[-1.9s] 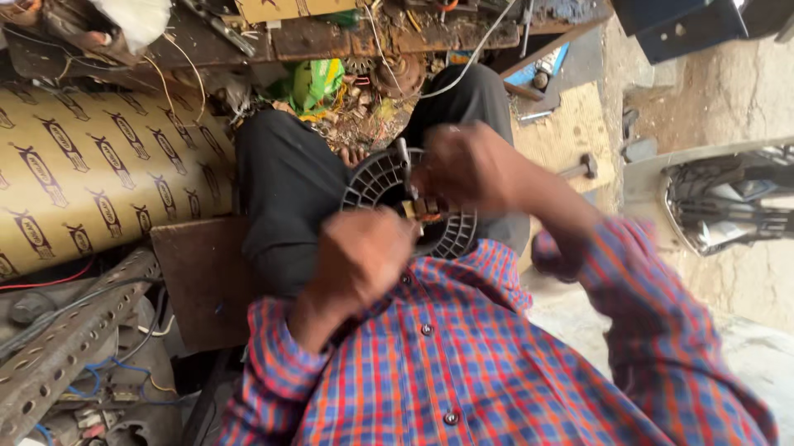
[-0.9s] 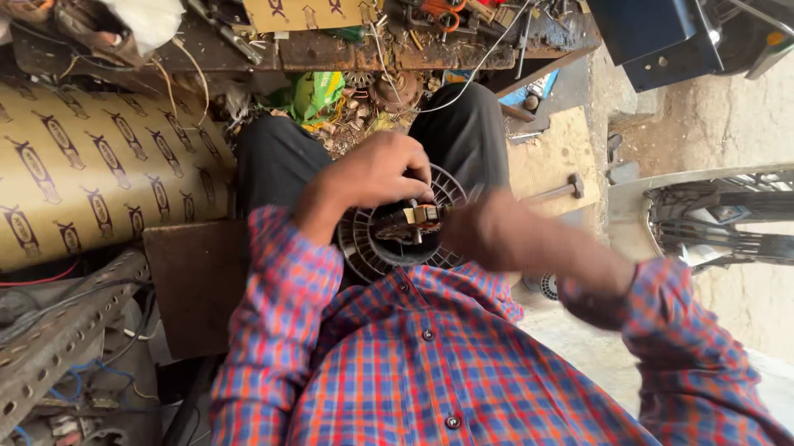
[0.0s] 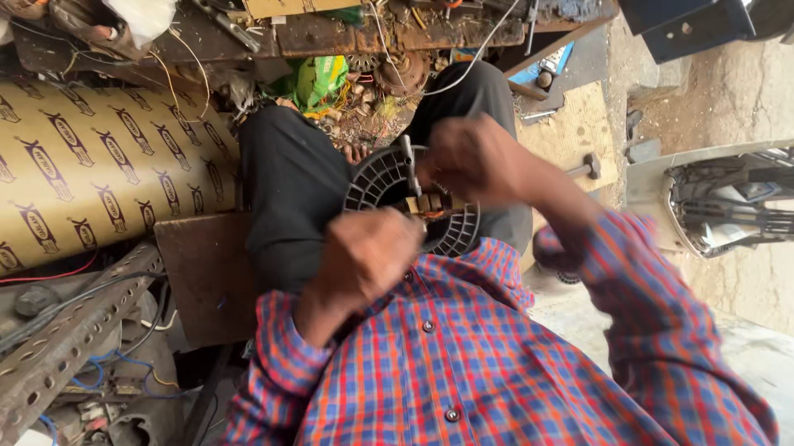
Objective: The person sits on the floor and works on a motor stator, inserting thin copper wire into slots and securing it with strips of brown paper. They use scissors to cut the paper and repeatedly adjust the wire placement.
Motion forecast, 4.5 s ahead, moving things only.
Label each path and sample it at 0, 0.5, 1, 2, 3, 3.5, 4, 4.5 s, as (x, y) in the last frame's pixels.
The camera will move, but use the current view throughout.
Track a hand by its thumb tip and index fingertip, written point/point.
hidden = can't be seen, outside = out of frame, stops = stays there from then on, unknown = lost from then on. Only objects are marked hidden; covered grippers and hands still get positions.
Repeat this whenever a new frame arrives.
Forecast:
motor stator with shaft: (426, 206) (423, 195) (401, 190) (407, 198) (421, 182) (392, 191) stops
brown insulation paper sheet: (301, 6) (301, 6) (301, 6) (301, 6) (301, 6) (301, 6) outside outside
orange-handled scissors: (449, 4) (449, 4) (449, 4) (449, 4) (449, 4) (449, 4) outside outside
thin copper wire: hidden (430, 196) (491, 147) (486, 152) hidden hidden hidden (474, 136)
left hand: (419, 234)/(420, 222) (407, 205)/(405, 183) (384, 181)/(386, 160) (395, 210)/(386, 189) (423, 196)/(419, 182) (231, 12)/outside outside (263, 13)/outside
right hand: (438, 181)/(423, 175) (474, 102)/(471, 112) (425, 141)/(405, 157) (415, 221)/(409, 182) (425, 202)/(424, 170) (480, 125)/(486, 112) outside outside

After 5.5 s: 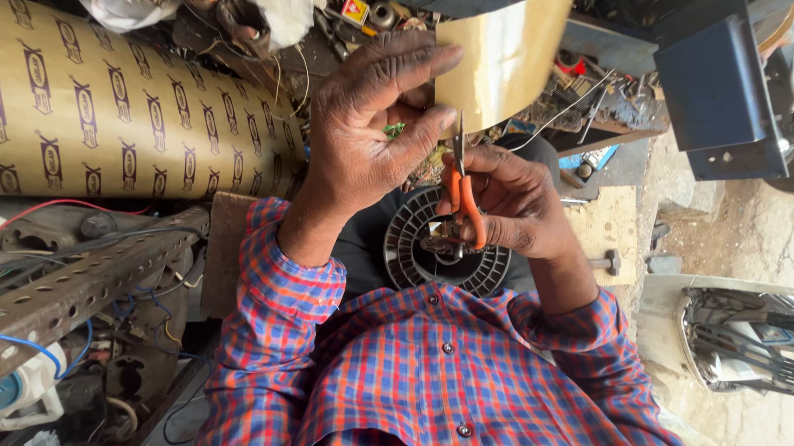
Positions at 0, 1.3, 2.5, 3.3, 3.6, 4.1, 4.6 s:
brown insulation paper sheet: (499, 62) (501, 98) (542, 147) (538, 154) (501, 109) (527, 84) (548, 90)
orange-handled scissors: (463, 192) (483, 206) (503, 231) (472, 237) (479, 237) (476, 221) (480, 209)
brown paper strip: hidden hidden (471, 198) (441, 169) (393, 102) (393, 101) (418, 109)
left hand: (448, 113)/(445, 68) (465, 150)/(474, 96) (473, 161)/(478, 135) (464, 170)/(477, 159) (426, 102)/(436, 100) (439, 84)/(440, 94) (466, 93)/(461, 95)
right hand: (468, 237)/(453, 161) (475, 237)/(475, 174) (481, 258)/(486, 179) (455, 249)/(453, 184) (473, 268)/(461, 203) (475, 260)/(465, 188) (476, 247)/(472, 170)

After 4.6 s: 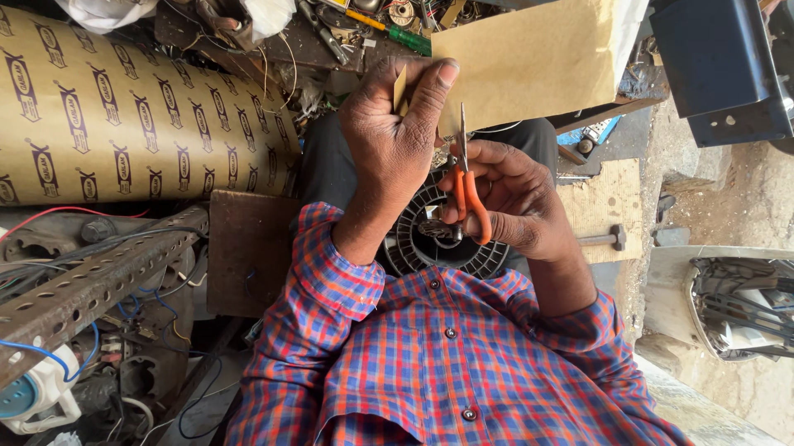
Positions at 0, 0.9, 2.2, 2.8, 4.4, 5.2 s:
brown insulation paper sheet: (531, 62) (550, 88) (537, 108) (535, 113) (443, 36) (443, 36)
orange-handled scissors: (466, 186) (470, 184) (478, 189) (471, 199) (536, 37) hidden
brown paper strip: (399, 89) (411, 117) (411, 120) (430, 130) hidden (408, 247)
brown paper strip: hidden hidden (465, 151) (461, 173) (369, 82) (460, 253)
left hand: (447, 70)/(442, 73) (461, 97)/(452, 94) (460, 117)/(460, 110) (470, 135)/(468, 119) (365, 20)/(375, 32) (443, 243)/(442, 229)
right hand: (468, 227)/(460, 150) (469, 219)/(467, 157) (477, 219)/(476, 148) (468, 219)/(469, 146) (521, 41)/(526, 27) (487, 268)/(489, 256)

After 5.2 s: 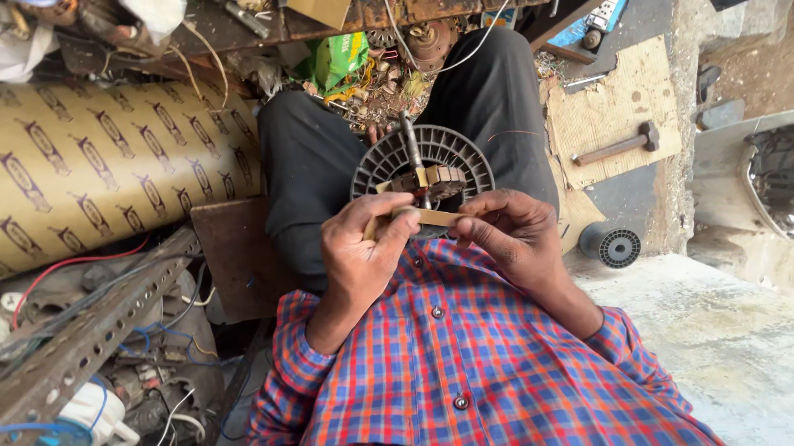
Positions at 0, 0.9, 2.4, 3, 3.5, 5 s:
motor stator with shaft: (423, 185) (423, 185) (418, 196) (424, 233) (417, 197) (428, 189)
brown paper strip: (371, 228) (428, 249) hidden hidden hidden (437, 255)
brown paper strip: (434, 218) (443, 206) (428, 192) (428, 241) (412, 196) (412, 195)
left hand: (409, 214)/(404, 199) (437, 213)/(429, 198) (423, 204)/(400, 144) (409, 234)/(399, 194) (368, 217)/(358, 185) (437, 249)/(431, 234)
right hand: (471, 225)/(470, 212) (458, 220)/(462, 196) (435, 210)/(442, 170) (438, 242)/(445, 206) (433, 210)/(440, 167) (445, 274)/(443, 249)

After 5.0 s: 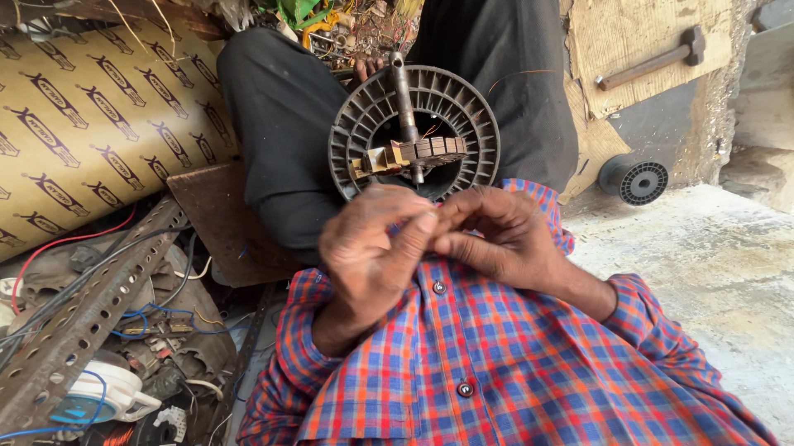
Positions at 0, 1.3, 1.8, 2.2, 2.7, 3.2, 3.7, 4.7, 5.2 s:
motor stator with shaft: (412, 154) (412, 154) (412, 154) (412, 154) (410, 153) (410, 153) (474, 157) (480, 151) (469, 149)
brown paper strip: (432, 223) (449, 175) (455, 170) (452, 157) (455, 156) (445, 150) hidden hidden hidden
thin copper wire: (519, 73) (519, 73) (519, 73) (519, 73) (521, 76) (531, 74) (544, 73) (553, 74) (552, 73)
left hand: (430, 218)/(421, 202) (438, 179)/(436, 168) (436, 178)/(435, 168) (429, 159)/(409, 126) (436, 168)/(403, 92) (434, 176)/(418, 104) (441, 168)/(431, 172) (442, 158)/(424, 155) (433, 153)/(418, 148)
right hand: (443, 241)/(440, 212) (461, 194)/(459, 170) (456, 186)/(458, 162) (449, 173)/(469, 136) (448, 169)/(456, 128) (440, 170)/(446, 121) (436, 171)/(442, 111) (436, 175)/(435, 120) (430, 177)/(435, 126)

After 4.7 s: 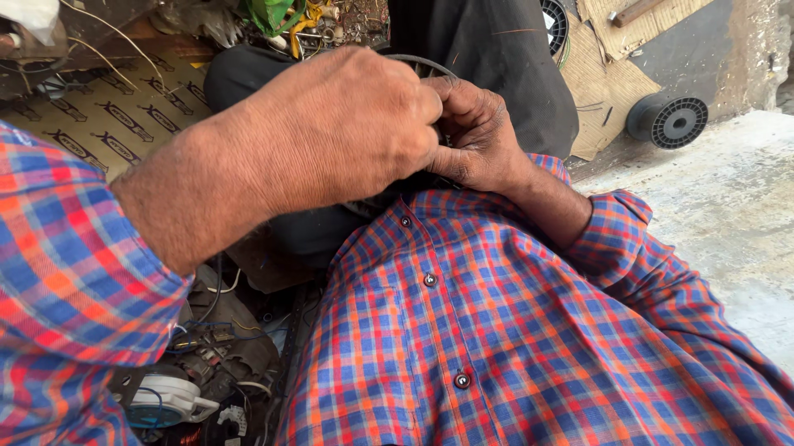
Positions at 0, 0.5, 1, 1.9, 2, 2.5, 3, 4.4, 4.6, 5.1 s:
motor stator with shaft: (442, 131) (430, 132) hidden hidden hidden (357, 141) (349, 137) (346, 151) stops
brown paper strip: hidden hidden hidden hidden hidden (410, 135) (413, 155) (419, 136) (415, 132) (418, 143)
thin copper wire: (515, 31) (513, 29) (505, 28) (501, 34) (498, 32) (475, 31) (450, 31) (450, 40) hidden hidden
left hand: (410, 144)/(392, 144) (402, 140)/(385, 138) (416, 140)/(399, 143) (411, 164)/(406, 165) (406, 162)/(391, 160) (420, 159)/(357, 73) (402, 203)/(366, 177) (349, 180)/(338, 174) (351, 171)/(339, 177) (348, 186)/(324, 197)
right hand: (413, 161)/(404, 104) (409, 163)/(404, 110) (419, 160)/(411, 99) (425, 161)/(416, 109) (419, 155)/(412, 103) (430, 153)/(428, 127) (427, 179)/(424, 150) (385, 175)/(373, 109) (380, 175)/(371, 109) (381, 182)/(375, 120)

